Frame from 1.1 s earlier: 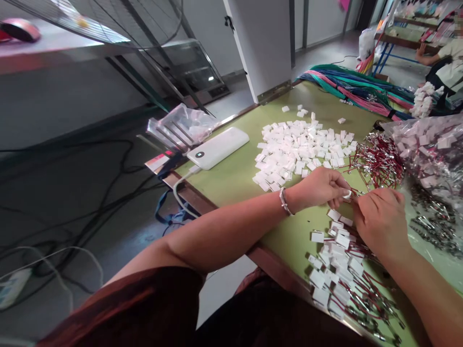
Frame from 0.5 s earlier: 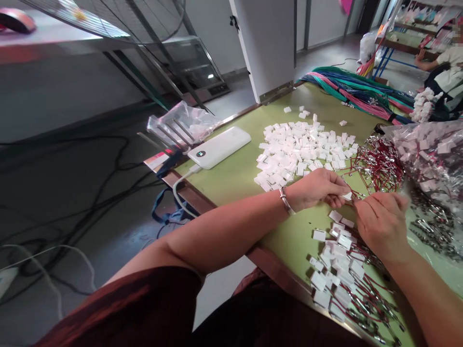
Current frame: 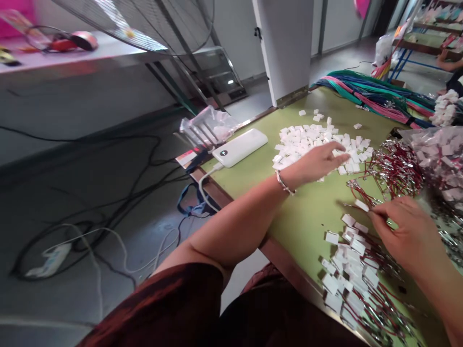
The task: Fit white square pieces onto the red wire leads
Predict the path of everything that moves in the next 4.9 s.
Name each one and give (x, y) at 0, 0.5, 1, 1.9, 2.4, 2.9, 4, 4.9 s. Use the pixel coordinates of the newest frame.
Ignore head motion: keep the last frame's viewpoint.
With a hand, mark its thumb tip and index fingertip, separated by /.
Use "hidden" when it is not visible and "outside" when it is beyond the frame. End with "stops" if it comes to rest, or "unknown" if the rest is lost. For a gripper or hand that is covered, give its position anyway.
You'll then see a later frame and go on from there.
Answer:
white square piece: (362, 205) (361, 227) (361, 227) (361, 227) (361, 227) hidden hidden hidden
white square piece: hidden (323, 177) (348, 190) (365, 201) (364, 199) (361, 226) stops
red wire lead: hidden (353, 205) (373, 204) (375, 213) (374, 205) hidden hidden hidden
red wire lead: hidden hidden hidden hidden hidden hidden (354, 189) (367, 194)
left hand: (347, 163)/(345, 163) (318, 182)/(325, 178) (340, 193)/(353, 190) (366, 204)/(375, 207) (369, 204)/(371, 204) (322, 171)/(312, 171) (333, 183)/(325, 178) (360, 184)/(356, 186)
right hand: (371, 216)/(372, 222) (360, 205)/(360, 206) (375, 206)/(376, 208) (369, 211)/(381, 224) (368, 204)/(373, 218) (375, 217)/(375, 223) (354, 194)/(356, 198) (374, 196)/(373, 203)

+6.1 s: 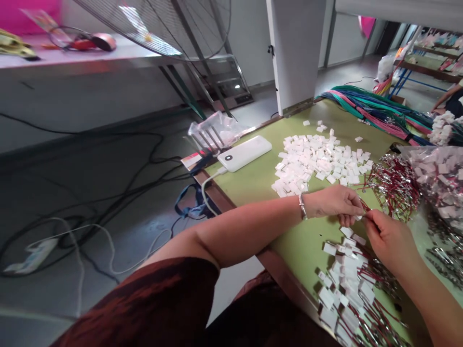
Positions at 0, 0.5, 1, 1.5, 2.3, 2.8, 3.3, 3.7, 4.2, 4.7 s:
white square piece: hidden hidden (339, 187) (350, 191) (356, 204) (346, 230) hidden hidden hidden hidden
red wire lead: hidden (354, 203) (357, 205) (360, 204) (364, 206) (358, 238) hidden hidden hidden hidden
white square piece: hidden hidden hidden hidden hidden hidden hidden (354, 190) (359, 203) (357, 207)
red wire lead: hidden hidden hidden hidden hidden (358, 208) (357, 206) (364, 203) stops
left hand: (368, 216)/(364, 218) (326, 179)/(331, 178) (334, 188)/(343, 185) (354, 193)/(358, 190) (363, 208)/(359, 206) (339, 178)/(338, 175) (329, 173)/(330, 172) (355, 186)/(359, 192) (363, 197)/(359, 201) (360, 205)/(358, 207)
right hand: (365, 220)/(365, 228) (368, 215)/(366, 216) (369, 203)/(368, 204) (370, 209)/(369, 213) (369, 212)/(365, 216) (360, 231)/(360, 242) (363, 206)/(361, 209) (372, 206)/(371, 210) (371, 209)/(368, 212) (369, 213)/(366, 216)

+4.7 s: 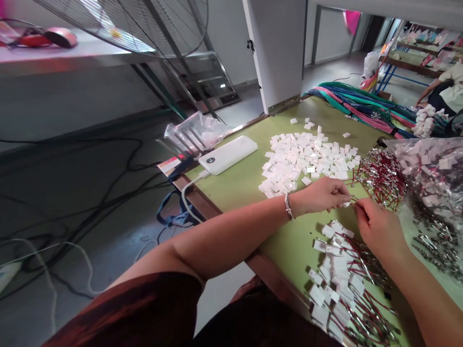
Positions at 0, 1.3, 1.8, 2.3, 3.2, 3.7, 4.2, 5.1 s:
white square piece: (347, 202) (339, 211) (339, 211) (339, 211) hidden hidden hidden hidden
red wire lead: (354, 200) (354, 225) (354, 225) hidden hidden hidden hidden hidden
white square piece: hidden (326, 188) (345, 194) (346, 193) (350, 206) (340, 211) stops
red wire lead: hidden (363, 195) (354, 198) (352, 205) (358, 210) (354, 225) stops
red wire lead: hidden hidden hidden hidden hidden (374, 201) (367, 199) (356, 197)
left hand: (349, 200)/(347, 202) (323, 189)/(326, 188) (344, 193)/(348, 192) (345, 194)/(350, 192) (355, 207)/(356, 205) (326, 175)/(323, 177) (335, 184)/(340, 184) (349, 197)/(350, 191)
right hand: (359, 207)/(356, 211) (366, 196)/(365, 199) (354, 206)/(351, 213) (349, 209)/(362, 230) (354, 211)/(359, 223) (374, 207)/(373, 212) (364, 200)/(364, 205) (362, 202)/(357, 203)

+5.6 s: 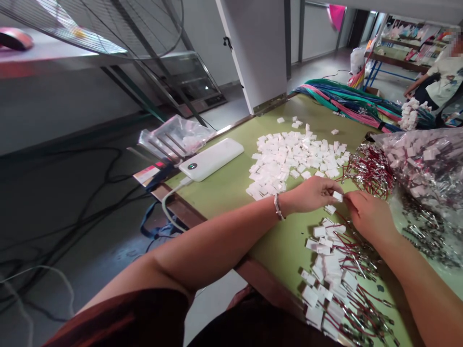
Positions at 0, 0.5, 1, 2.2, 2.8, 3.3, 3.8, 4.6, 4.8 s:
red wire lead: (346, 198) (345, 199) (348, 198) (352, 210) hidden hidden hidden hidden hidden
white square piece: hidden hidden hidden hidden (311, 181) (331, 186) (336, 193) (337, 192) (339, 197)
red wire lead: hidden hidden hidden hidden (358, 199) (360, 195) (347, 198) (346, 200) (346, 208)
left hand: (338, 202)/(343, 197) (337, 199)/(344, 198) (340, 200)/(346, 197) (330, 204)/(342, 205) (309, 182)/(318, 179) (333, 189)/(333, 185) (339, 192)/(340, 193) (338, 192)/(342, 192) (339, 196)/(345, 198)
right hand: (350, 200)/(347, 204) (348, 203)/(345, 208) (346, 199)/(346, 208) (367, 214)/(370, 219) (362, 201)/(361, 203) (359, 198)/(358, 201) (355, 202)/(352, 205) (350, 205)/(351, 216) (346, 209)/(354, 224)

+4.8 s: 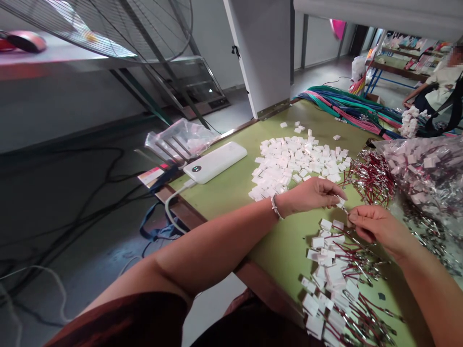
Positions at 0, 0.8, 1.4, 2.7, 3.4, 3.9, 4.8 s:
red wire lead: hidden hidden (334, 185) (352, 191) (358, 196) (350, 192) (358, 208)
left hand: (341, 201)/(346, 203) (350, 222)/(356, 225) (337, 189)/(337, 187) (341, 190)/(341, 194) (353, 199)/(357, 204) (353, 196)/(349, 204) (359, 213)/(355, 220)

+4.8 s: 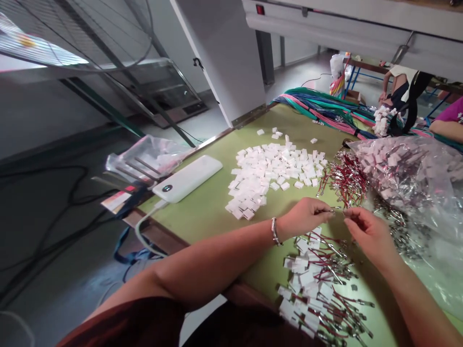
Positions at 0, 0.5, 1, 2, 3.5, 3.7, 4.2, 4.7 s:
red wire lead: (331, 211) (333, 215) (335, 219) (331, 228) hidden hidden hidden hidden
red wire lead: (336, 207) (336, 207) (336, 207) (337, 208) (335, 213) (338, 214) (337, 218) (336, 227)
left hand: (332, 216)/(330, 222) (331, 217)/(328, 226) (331, 220)/(331, 225) (334, 212)/(331, 221) (330, 217)/(340, 210) (332, 212)/(333, 219) (335, 218)/(333, 227) (324, 226)/(328, 229)
right hand: (348, 220)/(345, 218) (344, 221)/(339, 223) (340, 224)/(338, 230) (365, 213)/(361, 209) (341, 227)/(337, 231) (348, 218)/(345, 219) (343, 222)/(341, 228) (339, 226)/(342, 238)

